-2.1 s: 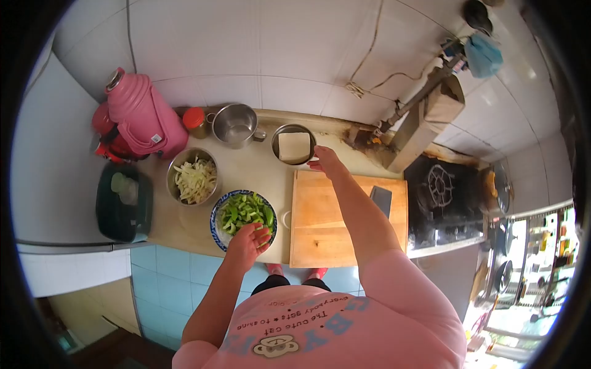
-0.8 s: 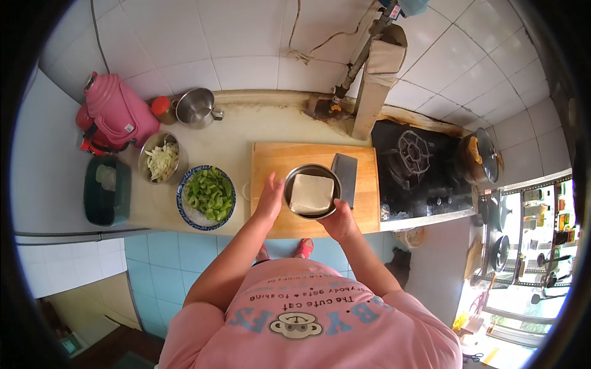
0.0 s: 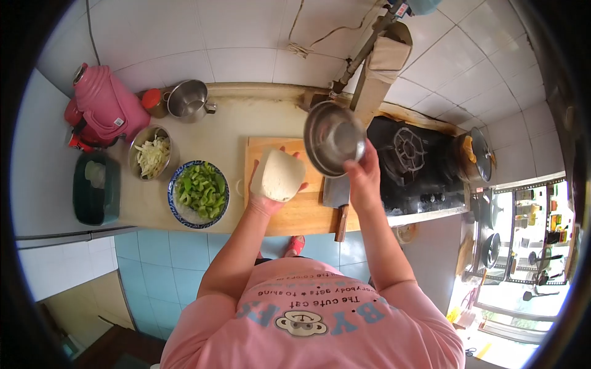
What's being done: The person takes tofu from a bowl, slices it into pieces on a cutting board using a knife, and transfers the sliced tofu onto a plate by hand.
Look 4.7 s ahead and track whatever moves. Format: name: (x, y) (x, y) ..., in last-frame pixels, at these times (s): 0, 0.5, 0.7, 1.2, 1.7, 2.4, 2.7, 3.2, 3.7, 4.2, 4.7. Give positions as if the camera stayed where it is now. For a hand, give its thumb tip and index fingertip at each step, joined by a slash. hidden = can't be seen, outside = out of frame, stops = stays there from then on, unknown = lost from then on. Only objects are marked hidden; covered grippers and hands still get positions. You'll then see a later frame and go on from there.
shallow steel bowl: (334, 138) (278, 118) (269, 115) stops
tofu block: (278, 175) (261, 187) (253, 183) (254, 186) (295, 194) (281, 213) (285, 190) (291, 190) stops
cleaver with wooden handle: (337, 194) (337, 194) (337, 194) (337, 194) (337, 194) (337, 194) (341, 185) (343, 191) (300, 201) (297, 201) (295, 199)
left hand: (254, 157)/(281, 147) (236, 174)/(261, 161) (227, 170)/(252, 156) (230, 172)/(256, 161) (276, 184)/(271, 174) (264, 200)/(279, 196) (282, 187)/(278, 178) (270, 184)/(258, 179) (275, 190)/(277, 187) stops
right hand: (344, 162)/(358, 136) (298, 118)/(287, 123) (287, 115)/(278, 121) (287, 113)/(292, 113) (319, 181)/(296, 183) (339, 211)/(353, 197) (339, 217)/(350, 209) (344, 230)/(352, 215) (306, 249)/(311, 226) (301, 246)/(306, 226) (299, 247)/(304, 224)

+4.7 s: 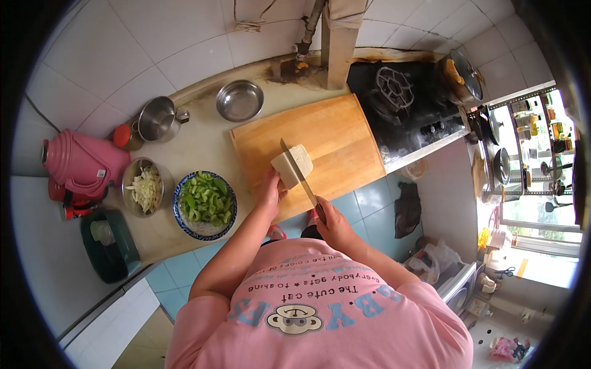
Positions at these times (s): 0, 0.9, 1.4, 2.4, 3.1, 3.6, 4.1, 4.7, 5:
half block of tofu: hidden hidden hidden hidden (300, 161) (303, 157) (299, 150) (245, 101) (240, 102)
cleaver with wooden handle: (300, 176) (300, 176) (300, 175) (298, 172) (323, 158) (358, 153) (362, 150) (364, 162) (344, 144)
left hand: (278, 170)/(279, 164) (278, 170)/(279, 165) (277, 171)/(278, 165) (276, 170)/(277, 166) (281, 166)/(260, 156) (303, 162)/(308, 131) (304, 152)/(283, 121) (257, 104)/(230, 73) (234, 107)/(210, 94)
right hand: (320, 221)/(318, 197) (322, 219)/(319, 196) (322, 219)/(319, 196) (318, 212)/(315, 191) (341, 204)/(342, 182) (368, 197)/(369, 178) (371, 194)/(372, 175) (369, 207)/(372, 189) (362, 185)/(359, 164)

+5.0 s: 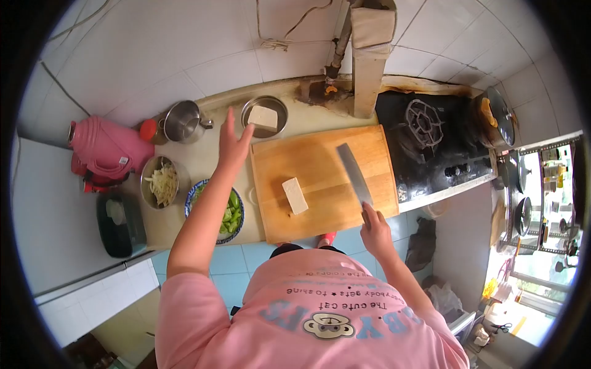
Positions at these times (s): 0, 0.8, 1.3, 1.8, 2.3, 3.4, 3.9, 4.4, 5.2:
cleaver with wooden handle: (356, 180) (330, 164) stops
blue patterned plate of chopped green peppers: (216, 211) (211, 213) (216, 202) (221, 198) stops
left hand: (251, 127)/(230, 109) (191, 214)/(183, 213) (212, 219)/(193, 200) (209, 208)/(194, 185) (207, 214)/(194, 195) (195, 184)/(193, 172) (212, 213)/(199, 200) (211, 206)/(198, 194) (229, 210)/(226, 206)
right hand: (366, 224)/(366, 204) (265, 228)/(257, 216) (241, 217)/(237, 206) (237, 205)/(231, 197) (228, 222)/(227, 217) (230, 214)/(222, 212) (206, 183)/(201, 179) (237, 204)/(235, 204) (246, 190)/(242, 179)

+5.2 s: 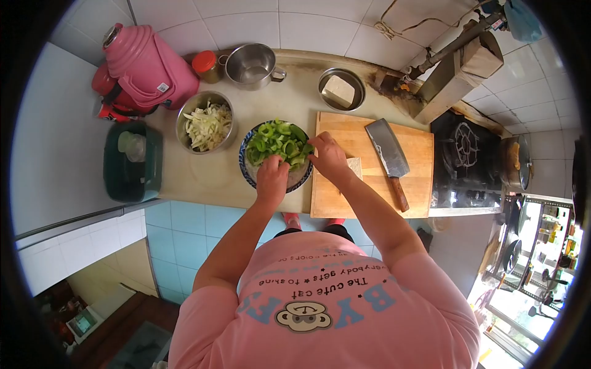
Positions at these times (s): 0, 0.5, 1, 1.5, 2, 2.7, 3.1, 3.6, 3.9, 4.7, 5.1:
tofu block: (355, 169) (355, 169) (355, 169) (355, 169) (355, 169) (355, 169) (355, 169) (362, 181) (361, 196) (364, 190) (359, 184)
cleaver with wooden handle: (389, 154) (389, 154) (389, 154) (389, 154) (389, 154) (389, 154) (392, 153) (413, 181) (410, 189) (392, 187) (396, 185)
left hand: (284, 173)/(285, 167) (280, 169)/(277, 168) (263, 143)/(262, 134) (250, 168)/(247, 158) (251, 170)/(247, 160) (346, 186)/(326, 167) (367, 177)/(341, 159) (361, 186)/(357, 161) (358, 195)/(372, 177) (359, 198)/(339, 176) (352, 183)/(336, 172)
right hand: (312, 156)/(311, 143) (312, 155)/(310, 145) (289, 140)/(289, 130) (299, 169)/(300, 161) (291, 140)/(292, 133) (396, 196)/(408, 188) (399, 191)/(406, 184) (419, 225)/(422, 217) (412, 233)/(415, 226) (397, 225)/(404, 220) (404, 224)/(408, 211)

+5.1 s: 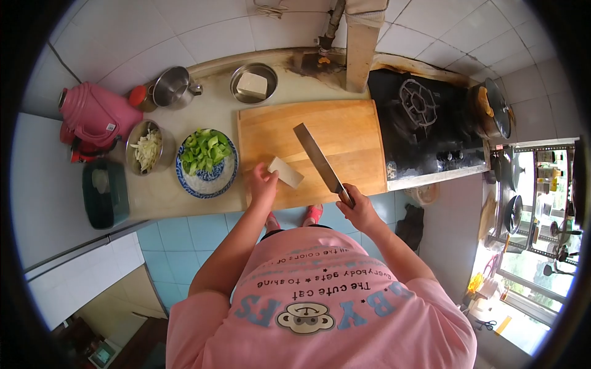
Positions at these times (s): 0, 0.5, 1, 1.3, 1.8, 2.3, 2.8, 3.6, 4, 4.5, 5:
tofu slice: hidden hidden hidden hidden hidden hidden hidden (293, 168) (300, 153) (297, 158) (285, 140)
cleaver with wooden handle: (320, 163) (309, 185) (308, 187) (307, 187) (307, 186) (307, 185) (299, 176) (303, 182) (317, 174) (306, 186) (322, 185)
left hand: (276, 172)/(262, 165) (283, 167)/(276, 159) (283, 169)/(276, 160) (283, 168)/(275, 160) (284, 167)/(276, 160) (284, 167)/(275, 160) (283, 168)/(274, 161) (280, 169)/(274, 160) (286, 148)/(285, 124) (296, 162)/(303, 142) (271, 135)/(263, 122)
right hand: (338, 204)/(342, 189) (331, 216)/(333, 201) (328, 218)/(330, 203) (327, 218)/(329, 203) (327, 216)/(329, 202) (325, 215)/(327, 202) (320, 209)/(323, 199) (326, 217)/(328, 203) (348, 198)/(339, 186) (350, 211)/(340, 199) (353, 226)/(352, 211)

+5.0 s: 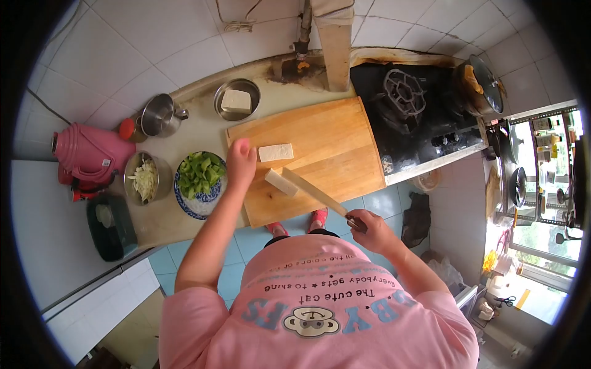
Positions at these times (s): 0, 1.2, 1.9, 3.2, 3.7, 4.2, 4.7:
tofu slice: hidden hidden hidden (280, 173) (277, 176) (282, 151) (281, 152)
cleaver with wooden handle: (316, 194) (298, 196) (298, 195) (296, 188) (292, 207) (308, 213) (328, 175)
left hand: (260, 150)/(251, 138) (277, 181)/(268, 175) (276, 180)/(268, 175) (274, 181)/(280, 151) (277, 176)/(284, 158) (279, 158)/(283, 139) (271, 165)/(274, 142)
right hand: (353, 230)/(350, 215) (324, 224)/(322, 210) (321, 220)/(320, 207) (336, 203)/(329, 193) (337, 226)/(330, 214) (349, 236)/(346, 225) (348, 216)/(350, 202)

